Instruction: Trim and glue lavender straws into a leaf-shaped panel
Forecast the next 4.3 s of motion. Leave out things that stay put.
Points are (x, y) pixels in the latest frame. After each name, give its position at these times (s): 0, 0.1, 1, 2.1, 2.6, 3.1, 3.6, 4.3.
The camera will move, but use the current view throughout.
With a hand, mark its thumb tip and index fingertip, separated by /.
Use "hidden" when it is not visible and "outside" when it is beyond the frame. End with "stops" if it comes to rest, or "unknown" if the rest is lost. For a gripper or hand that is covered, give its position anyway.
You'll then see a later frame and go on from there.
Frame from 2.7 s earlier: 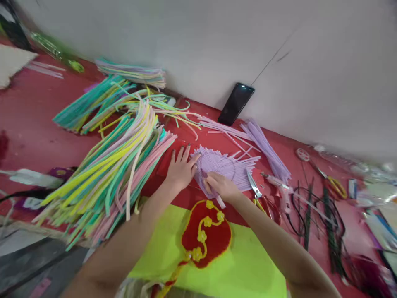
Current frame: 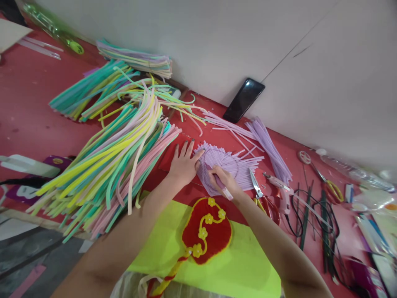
purple marker pen: (221, 185) (220, 186) (215, 190) (216, 188) (224, 180) (219, 145) (216, 147) (212, 149)

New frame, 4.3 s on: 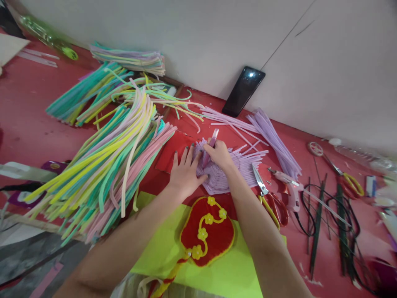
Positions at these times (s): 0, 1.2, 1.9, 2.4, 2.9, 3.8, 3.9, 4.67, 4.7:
purple marker pen: (210, 146) (215, 142) (218, 140) (220, 140) (245, 146) (262, 184) (249, 185) (224, 185) (223, 185)
right hand: (204, 145)/(210, 150) (209, 139)/(214, 147) (211, 136)/(216, 145) (213, 136)/(218, 145) (247, 134)/(239, 146) (259, 171)/(252, 171) (243, 173)/(238, 172) (213, 176)/(210, 177) (213, 176)/(210, 177)

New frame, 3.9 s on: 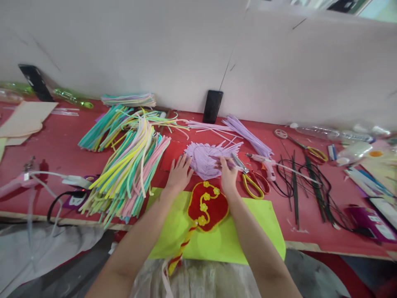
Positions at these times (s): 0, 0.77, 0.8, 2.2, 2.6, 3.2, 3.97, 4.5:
purple marker pen: (229, 165) (212, 169) (212, 170) (214, 170) (212, 174) (206, 183) (204, 184) (207, 143)
left hand: (192, 169)/(191, 158) (192, 169)/(193, 159) (192, 169)/(193, 159) (192, 169)/(193, 158) (190, 163)/(192, 152) stops
right hand: (222, 157)/(220, 159) (203, 165)/(202, 167) (203, 165)/(202, 167) (205, 165)/(206, 172) (204, 168)/(202, 165) (201, 174)/(196, 174) (199, 177)/(196, 179) (202, 136)/(204, 149)

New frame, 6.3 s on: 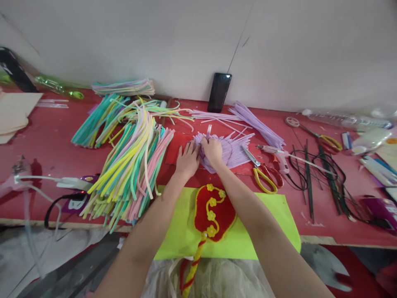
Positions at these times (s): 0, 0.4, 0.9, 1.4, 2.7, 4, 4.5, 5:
purple marker pen: (207, 136) (209, 135) (212, 134) (226, 136) (179, 142) (178, 147) stops
scissors with yellow and red handles: (259, 167) (259, 167) (259, 167) (259, 167) (259, 167) (271, 153) (264, 159) (241, 159)
right hand: (204, 137)/(203, 144) (206, 137)/(204, 144) (208, 134)/(204, 143) (229, 132)/(221, 130) (258, 168)/(264, 162) (266, 159)/(273, 161) (257, 158)/(258, 167) (244, 166)/(246, 160)

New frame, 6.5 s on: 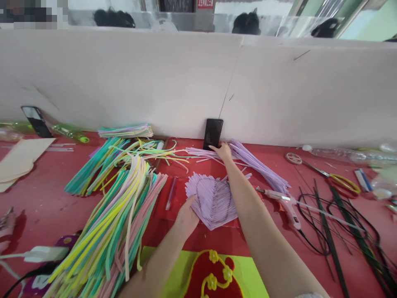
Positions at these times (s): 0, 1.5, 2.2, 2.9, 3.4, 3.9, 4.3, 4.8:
lavender pipe-cleaner panel: (215, 199) (216, 200) (218, 201) (218, 193) (218, 190) (220, 195) (214, 171) (215, 154)
scissors with yellow and red handles: hidden (244, 210) (248, 210) (294, 217) (291, 223) (277, 218) (267, 215) (239, 215)
left hand: (197, 196)/(201, 192) (201, 196)/(209, 187) (202, 198)/(208, 194) (204, 203)/(202, 189) (198, 205)/(201, 194) (200, 207)/(202, 195) (198, 179)/(195, 165) (197, 165)/(196, 151)
right hand: (212, 146)/(218, 147) (257, 229)/(260, 222) (255, 224)/(257, 223) (270, 218)/(275, 222) (256, 213)/(260, 210) unknown

